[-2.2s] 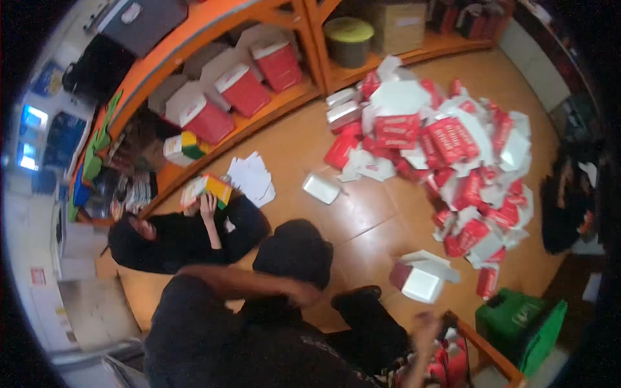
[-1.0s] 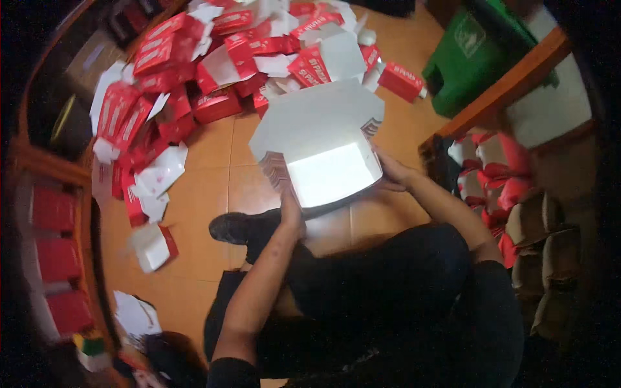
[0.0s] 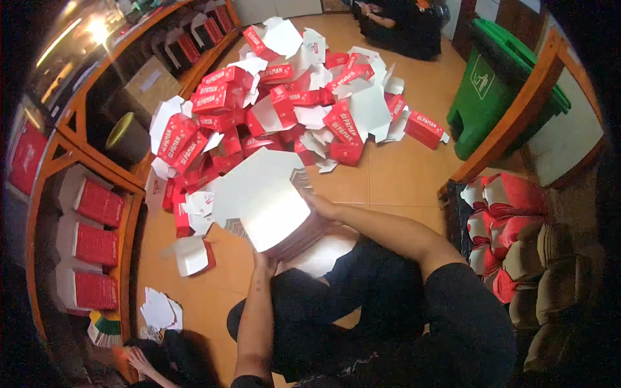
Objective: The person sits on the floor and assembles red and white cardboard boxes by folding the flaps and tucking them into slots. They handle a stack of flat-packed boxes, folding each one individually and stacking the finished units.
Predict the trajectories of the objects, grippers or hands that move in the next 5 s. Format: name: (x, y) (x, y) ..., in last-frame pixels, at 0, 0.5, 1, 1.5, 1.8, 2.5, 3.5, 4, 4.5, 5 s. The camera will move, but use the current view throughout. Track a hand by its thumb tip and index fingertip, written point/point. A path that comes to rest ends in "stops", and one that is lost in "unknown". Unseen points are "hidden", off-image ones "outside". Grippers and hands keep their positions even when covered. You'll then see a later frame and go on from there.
stack of nested red and white boxes: (278, 213) (277, 219) (282, 220) (279, 257) (274, 268) (295, 246) (276, 233) stops
red and white cardboard box: (356, 118) (357, 116) (293, 118) (263, 201) (274, 215) (289, 215) hidden hidden hidden hidden
red and white cardboard box: (193, 255) (193, 255) (193, 255) (193, 255) (193, 255) (193, 255) (196, 258) (214, 299) (320, 312) (326, 288)
left hand: (257, 236)/(269, 229) (234, 239)/(247, 234) (262, 246)/(253, 239) (277, 261)/(276, 253) (276, 261)/(272, 254) (275, 239)/(262, 234) (218, 270)/(214, 267) (266, 317)/(257, 313) (301, 331)/(296, 314) (285, 305)/(293, 308)
right hand: (299, 186)/(291, 197) (346, 125)/(355, 112) (321, 159)/(314, 145) (298, 226)/(293, 222) (307, 233)/(302, 231) (329, 191)/(330, 185) (331, 237)/(329, 236) (227, 284)/(223, 266) (345, 299)/(336, 290) (358, 271)/(356, 260)

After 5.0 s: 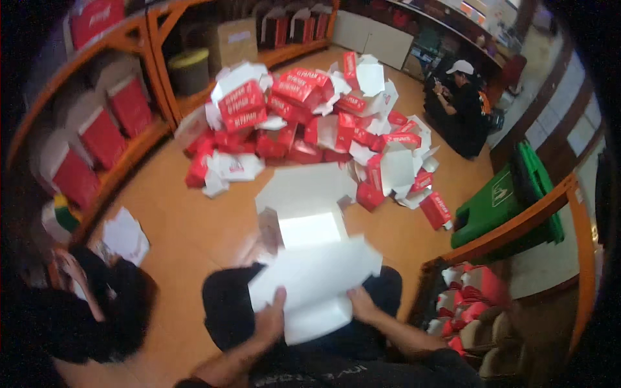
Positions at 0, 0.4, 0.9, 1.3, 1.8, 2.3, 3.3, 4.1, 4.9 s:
stack of nested red and white boxes: (309, 223) (309, 223) (304, 249) (296, 253) (299, 256) (308, 253) (306, 246) (302, 238) (305, 234)
red and white cardboard box: (315, 291) (337, 255) (315, 198) (315, 209) (301, 218) (315, 213) (310, 222) (306, 219) hidden
left hand: (279, 287)/(276, 297) (297, 254)/(290, 225) (288, 249)/(290, 242) (286, 252)/(289, 245) (282, 255)/(286, 250) (278, 236)/(282, 229) (271, 226)/(269, 219) (273, 223)/(270, 213) (267, 226)/(265, 224)
right hand: (344, 290)/(342, 282) (360, 222)/(359, 214) (344, 209)/(350, 192) (347, 213)/(354, 197) (298, 215)/(309, 219) (287, 221)/(294, 219) (334, 197)/(340, 200) (335, 225)/(339, 215) (382, 176)/(389, 173)

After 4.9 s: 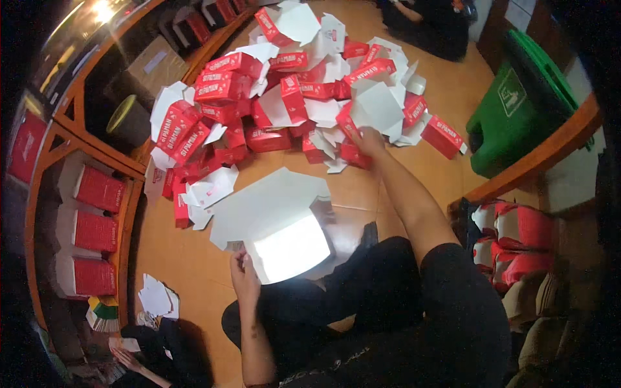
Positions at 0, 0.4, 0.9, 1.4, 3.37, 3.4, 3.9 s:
stack of nested red and white boxes: (288, 244) (282, 246) (281, 272) (276, 283) (286, 274) (286, 273) (311, 263)
red and white cardboard box: (369, 112) (295, 119) (248, 230) (261, 243) (275, 241) (276, 242) (285, 237)
left hand: (246, 256)/(246, 251) (251, 283)/(256, 273) (263, 277)/(264, 271) (264, 278)/(259, 273) (263, 257)/(264, 252) (263, 255)/(264, 251) (255, 246)/(253, 244)
right hand: (355, 128)/(362, 120) (331, 166)/(331, 154) (296, 259)/(288, 253) (303, 258)/(301, 253) (258, 239)/(281, 246) (259, 236)/(281, 244) (329, 199)/(336, 195)

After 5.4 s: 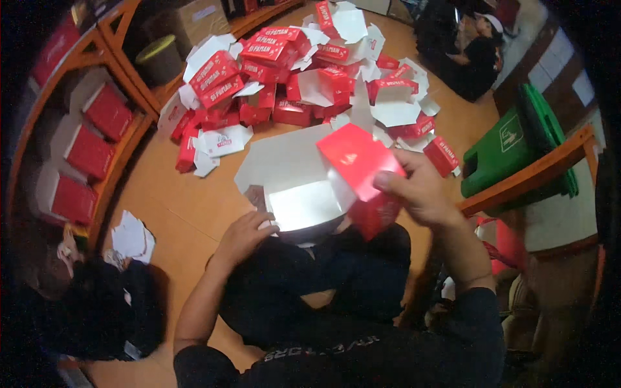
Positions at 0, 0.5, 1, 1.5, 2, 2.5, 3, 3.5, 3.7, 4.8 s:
stack of nested red and white boxes: (303, 206) (305, 226) (303, 226) (307, 222) (310, 220) (345, 209) (296, 183) (279, 182) (280, 182) (288, 195)
red and white cardboard box: (364, 170) (290, 176) (294, 181) (300, 178) (305, 183) (324, 186) (287, 163) hidden hidden hidden
red and white cardboard box: hidden hidden hidden hidden hidden hidden (360, 143) (361, 132) (363, 142) (254, 137)
left hand: (264, 234)/(274, 228) (277, 226)/(279, 218) (280, 218)/(281, 214) (281, 215)/(281, 211) (279, 205)/(281, 199) (286, 193)/(277, 188) (256, 170)/(258, 165) (230, 192)/(233, 185) (210, 210)/(213, 202) (268, 209)/(266, 198)
right hand: (375, 173)/(364, 165) (284, 206)/(293, 200) (288, 209)/(297, 207) (280, 180)/(297, 188) (277, 184)/(298, 203) (371, 169)/(372, 164) (319, 159)/(320, 154) (350, 146)/(355, 141) (368, 168)/(369, 168) (275, 170)/(280, 161)

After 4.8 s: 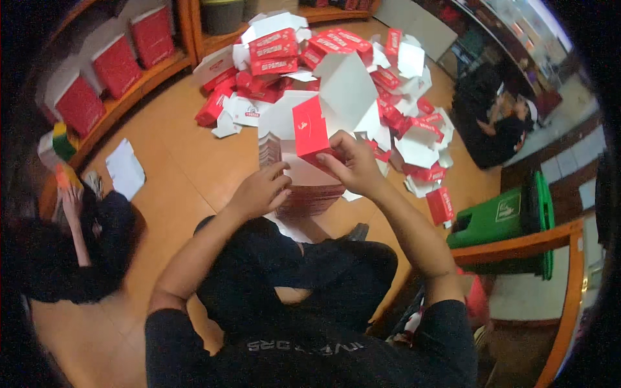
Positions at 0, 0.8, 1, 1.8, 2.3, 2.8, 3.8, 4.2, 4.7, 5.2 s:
stack of nested red and white boxes: (306, 186) (293, 195) (295, 194) (298, 194) (305, 193) (317, 188) (310, 174) (320, 171) (309, 154) (309, 154)
red and white cardboard box: (328, 118) (304, 140) (303, 139) (307, 148) (314, 151) (325, 151) hidden hidden hidden hidden
red and white cardboard box: hidden hidden hidden hidden hidden hidden (370, 164) (367, 162) (430, 155) (356, 209)
left hand: (286, 192)/(288, 180) (285, 185)/(287, 175) (286, 184)/(286, 176) (284, 183)/(289, 176) (282, 166)/(286, 160) (291, 154)/(287, 150) (270, 171)/(262, 152) (274, 178)/(263, 154) (272, 194)/(262, 168) (327, 218)/(313, 191)
right hand: (320, 156)/(325, 151) (308, 178)/(312, 170) (310, 175)/(316, 168) (291, 153)/(303, 162) (290, 151)/(299, 166) (372, 144)/(373, 142) (370, 170)/(358, 173) (371, 177)/(365, 175) (428, 190)/(424, 178) (378, 253)/(373, 224)

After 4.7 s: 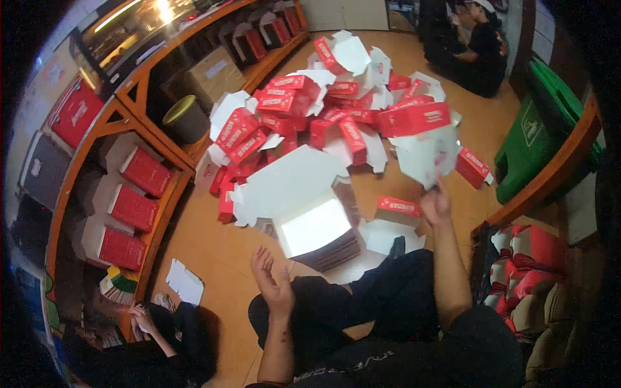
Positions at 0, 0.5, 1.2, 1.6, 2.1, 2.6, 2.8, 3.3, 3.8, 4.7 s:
stack of nested red and white boxes: (315, 228) (315, 228) (315, 228) (315, 228) (322, 252) (318, 256) (320, 255) (313, 261) (324, 250) (336, 222)
red and white cardboard box: (422, 138) (347, 255) (335, 301) (347, 261) (314, 201) (321, 209) (318, 212) (315, 215) (315, 201) (323, 196)
left hand: (284, 267)/(266, 252) (323, 275)/(290, 266) (320, 314)/(312, 296) (283, 284)/(268, 258) (298, 254)/(299, 245) (301, 256)/(299, 249) (299, 255)/(297, 248) (301, 258)/(301, 249) (284, 237)/(286, 230) (289, 243)/(290, 235)
right hand: (439, 174)/(431, 163) (391, 282)/(381, 253) (382, 279)/(351, 264) (377, 220)/(377, 203) (343, 192)/(349, 176) (356, 189)/(360, 170) (345, 187)/(358, 175) (309, 260)/(313, 251) (294, 229)/(301, 228) (290, 241)/(295, 236)

